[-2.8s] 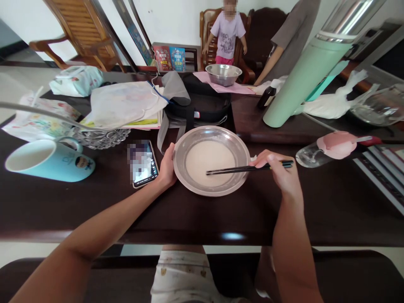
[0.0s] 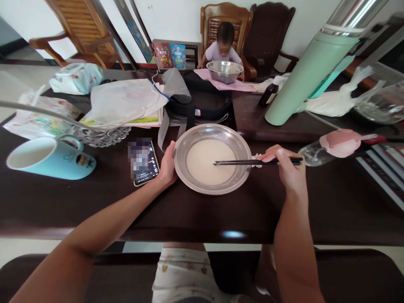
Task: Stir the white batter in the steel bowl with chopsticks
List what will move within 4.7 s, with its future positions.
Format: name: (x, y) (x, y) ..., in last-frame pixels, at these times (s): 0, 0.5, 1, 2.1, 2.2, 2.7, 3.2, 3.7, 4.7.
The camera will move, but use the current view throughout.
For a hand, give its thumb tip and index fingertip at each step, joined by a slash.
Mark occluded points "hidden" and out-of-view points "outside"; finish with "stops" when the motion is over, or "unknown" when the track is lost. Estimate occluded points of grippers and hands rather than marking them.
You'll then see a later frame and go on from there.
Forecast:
pair of black chopsticks: (258, 162) (255, 166) (248, 167) (257, 163) (251, 167) (245, 165) (246, 161) (256, 161) (249, 168)
right hand: (274, 150)/(261, 162) (270, 152)/(258, 164) (264, 155)/(254, 166) (274, 151)/(259, 162) (270, 154)/(256, 165) (265, 156)/(253, 164) (267, 155)/(254, 162) (273, 149)/(259, 162) (267, 155)/(255, 166)

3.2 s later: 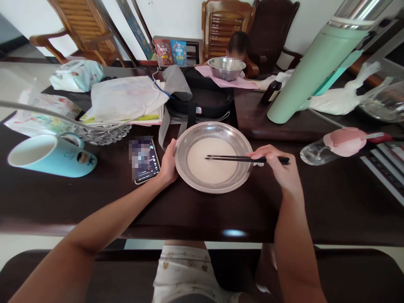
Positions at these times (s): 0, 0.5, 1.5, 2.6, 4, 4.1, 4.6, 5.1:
pair of black chopsticks: (247, 159) (258, 160) (251, 167) (259, 159) (250, 166) (246, 162) (251, 158) (256, 163)
right hand: (270, 153)/(255, 161) (276, 148)/(261, 161) (270, 153)/(257, 165) (275, 148)/(262, 160) (268, 154)/(256, 165) (264, 154)/(254, 162) (268, 151)/(256, 161) (271, 151)/(258, 162)

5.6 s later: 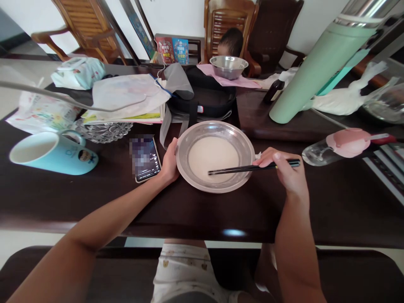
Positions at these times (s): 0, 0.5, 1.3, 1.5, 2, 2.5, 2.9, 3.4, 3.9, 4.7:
pair of black chopsticks: (254, 167) (248, 163) (246, 162) (261, 163) (256, 166) (246, 165) (248, 165) (248, 160) (259, 159) (257, 159)

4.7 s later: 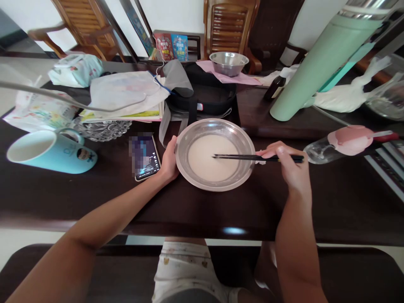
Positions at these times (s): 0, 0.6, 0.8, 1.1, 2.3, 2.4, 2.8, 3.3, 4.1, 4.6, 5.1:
pair of black chopsticks: (258, 157) (252, 164) (253, 157) (248, 158) (249, 160) (252, 155) (251, 156) (260, 158) (261, 158) (260, 163) (251, 164)

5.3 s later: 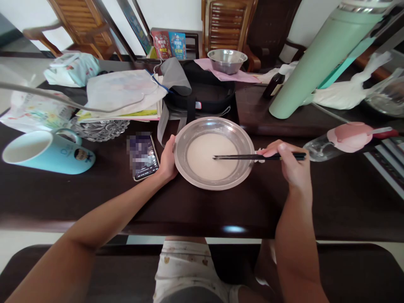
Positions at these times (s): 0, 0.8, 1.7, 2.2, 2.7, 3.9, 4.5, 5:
pair of black chopsticks: (259, 157) (261, 159) (253, 162) (249, 158) (254, 155) (255, 155) (249, 162) (248, 159)
right hand: (276, 145)/(262, 157) (276, 145)/(263, 158) (270, 148)/(259, 160) (268, 148)/(257, 158) (271, 146)/(259, 157) (271, 146)/(259, 157) (267, 150)/(257, 161) (266, 149)/(255, 160)

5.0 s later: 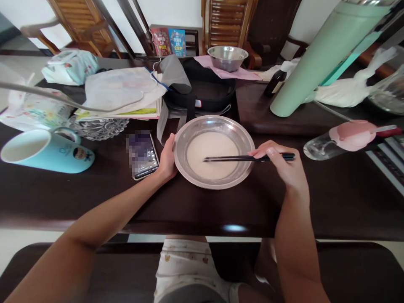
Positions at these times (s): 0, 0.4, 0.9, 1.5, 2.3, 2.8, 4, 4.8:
pair of black chopsticks: (249, 158) (250, 155) (258, 156) (250, 160) (250, 161) (251, 155) stops

